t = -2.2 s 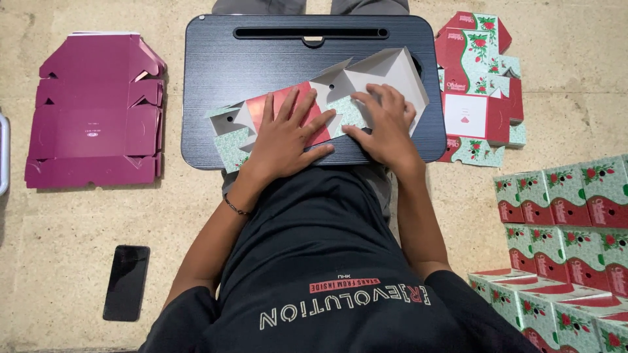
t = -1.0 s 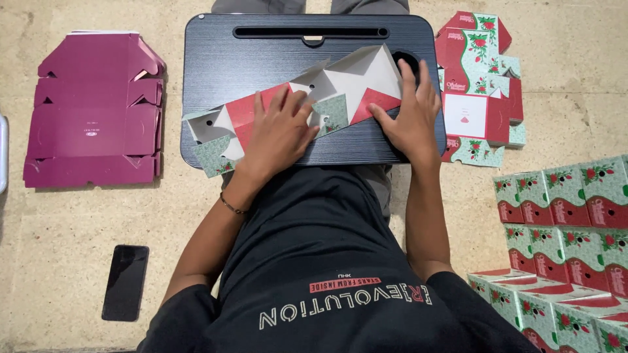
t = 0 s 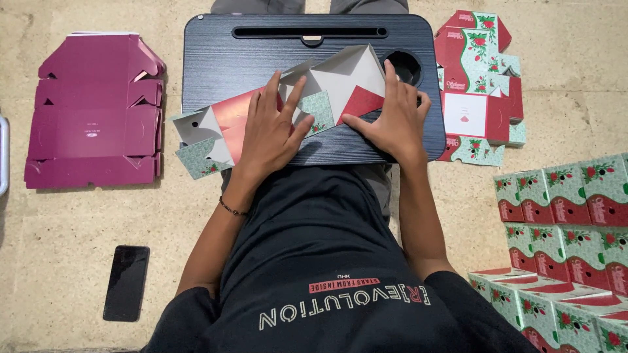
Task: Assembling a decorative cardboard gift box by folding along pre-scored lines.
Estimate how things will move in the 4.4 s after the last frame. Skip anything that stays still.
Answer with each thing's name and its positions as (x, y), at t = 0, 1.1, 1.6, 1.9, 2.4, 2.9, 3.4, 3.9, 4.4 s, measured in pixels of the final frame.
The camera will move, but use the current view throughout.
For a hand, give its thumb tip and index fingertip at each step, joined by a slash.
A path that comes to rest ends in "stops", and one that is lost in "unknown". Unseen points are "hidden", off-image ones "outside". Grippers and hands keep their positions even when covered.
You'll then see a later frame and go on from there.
red and green floral cardboard gift box: (285, 113) (282, 111) (281, 111) (282, 111) (300, 107) (322, 95) (328, 104) (334, 111) (333, 115)
left hand: (311, 117)/(302, 79) (311, 125)/(307, 95) (310, 125)/(307, 96) (310, 126)/(308, 96) (207, 107)/(203, 91) (248, 116)/(249, 111) (274, 118)/(272, 118) (285, 122)/(282, 125) (287, 125)/(284, 129)
right hand: (341, 117)/(388, 63) (342, 106)/(382, 63) (377, 94)/(386, 64) (336, 119)/(363, 75) (393, 102)/(401, 100) (355, 113)/(365, 87) (305, 119)/(302, 122) (304, 130)/(303, 126) (307, 129)/(303, 125)

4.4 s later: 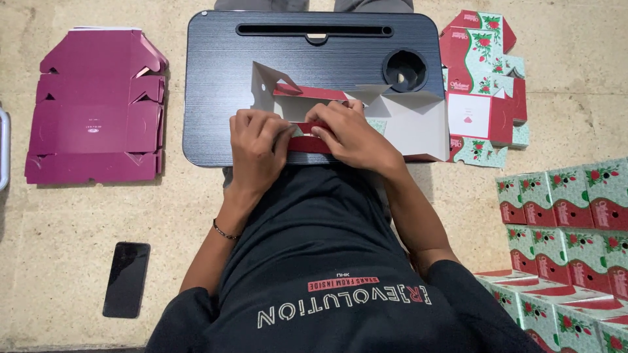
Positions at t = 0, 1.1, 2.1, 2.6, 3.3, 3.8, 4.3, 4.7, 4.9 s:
red and green floral cardboard gift box: (339, 115) (348, 84) (338, 78) (348, 73) (322, 87) (316, 70) (315, 74) (321, 77) (321, 75)
left hand: (292, 125)/(289, 128) (315, 130)/(314, 132) (293, 123)/(309, 105) (333, 101)/(306, 44) (243, 60)/(234, 35) (333, 138)/(344, 107) (317, 117)/(317, 117) (329, 116)/(327, 118) (319, 111)/(325, 113)
right hand: (312, 129)/(308, 124) (345, 114)/(344, 110) (318, 138)/(329, 118) (356, 148)/(338, 145) (341, 134)/(339, 106) (336, 113)/(328, 116) (333, 113)/(329, 119) (349, 109)/(338, 106) (372, 143)/(366, 122)

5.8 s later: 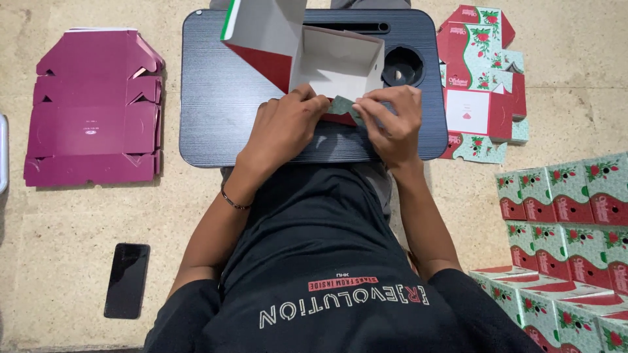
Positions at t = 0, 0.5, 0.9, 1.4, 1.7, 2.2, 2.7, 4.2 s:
red and green floral cardboard gift box: (319, 67) (330, 59) (333, 58) (335, 58) (332, 74) (330, 89) (333, 93) (336, 111)
left hand: (318, 109)/(322, 113) (319, 105)/(326, 111) (319, 102)/(331, 105) (305, 112)/(329, 81) (290, 91)/(302, 75) (296, 87)/(280, 46) (297, 81)/(281, 83) (284, 111)/(282, 123)
right hand: (354, 102)/(356, 100) (343, 102)/(340, 97) (334, 100)/(329, 92) (323, 128)/(332, 94) (337, 136)/(346, 110) (361, 87)/(386, 97) (380, 98)/(387, 94) (369, 105)/(386, 136)

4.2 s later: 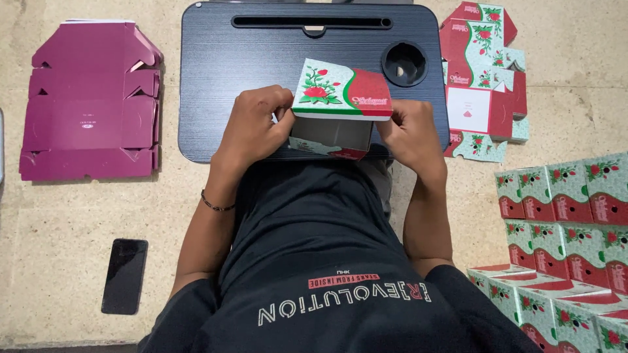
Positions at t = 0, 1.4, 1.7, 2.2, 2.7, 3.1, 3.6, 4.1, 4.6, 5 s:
red and green floral cardboard gift box: (339, 108) (340, 109) (338, 107) (339, 108) (339, 88) (339, 85) (336, 82) (336, 83) (335, 83) (332, 90)
left hand: (286, 107)/(283, 120) (289, 112)/(289, 124) (288, 112)/(289, 124) (300, 124)/(297, 108) (302, 120)/(305, 109) (303, 115)/(306, 108) (301, 113)/(304, 107) (301, 117)/(304, 111) (298, 114)/(291, 95) (310, 140)/(271, 68)
right hand: (372, 102)/(388, 134) (368, 107)/(389, 146) (365, 123)/(383, 145) (385, 137)/(390, 116) (381, 120)/(381, 110) (384, 115)/(380, 106) (379, 112)/(378, 107) (375, 117)/(375, 110) (374, 100)/(383, 90) (373, 104)/(371, 97)

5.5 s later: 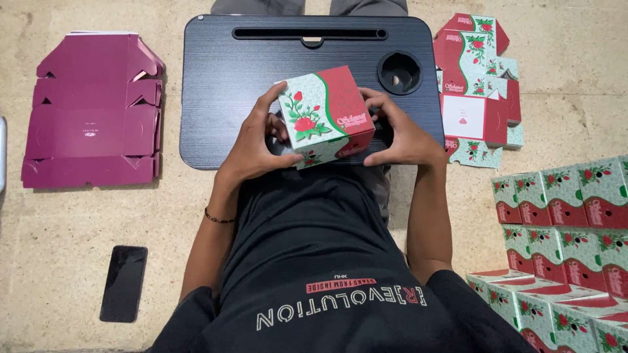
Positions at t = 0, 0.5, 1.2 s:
left hand: (301, 159)/(279, 86) (297, 142)/(279, 81) (308, 142)/(289, 83)
right hand: (362, 165)/(364, 113) (351, 163)/(362, 114) (383, 132)/(357, 74)

